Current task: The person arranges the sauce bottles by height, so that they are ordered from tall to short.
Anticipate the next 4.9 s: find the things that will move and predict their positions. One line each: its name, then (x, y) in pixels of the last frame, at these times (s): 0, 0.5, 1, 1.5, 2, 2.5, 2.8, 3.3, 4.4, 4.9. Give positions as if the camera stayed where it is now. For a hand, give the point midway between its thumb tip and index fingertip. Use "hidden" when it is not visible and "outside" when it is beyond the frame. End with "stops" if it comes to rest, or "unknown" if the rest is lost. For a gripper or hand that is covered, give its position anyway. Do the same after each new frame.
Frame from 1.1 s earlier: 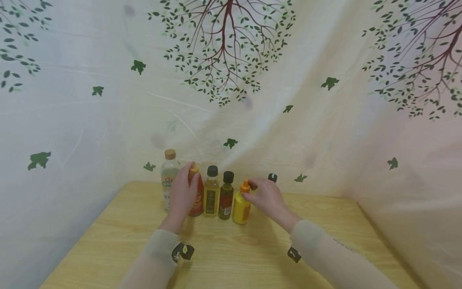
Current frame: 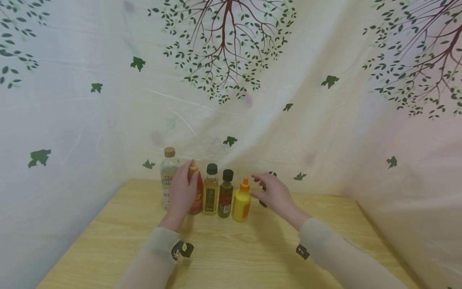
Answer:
small dark bottle with black cap: (268, 189) (268, 189) (268, 189) (268, 189) (268, 189) (268, 189) (268, 190) (269, 192) (263, 201) (261, 204)
right hand: (251, 185) (264, 175) (267, 174) (267, 174) (269, 174) (269, 175) (269, 175) (269, 177) (262, 188) (261, 191)

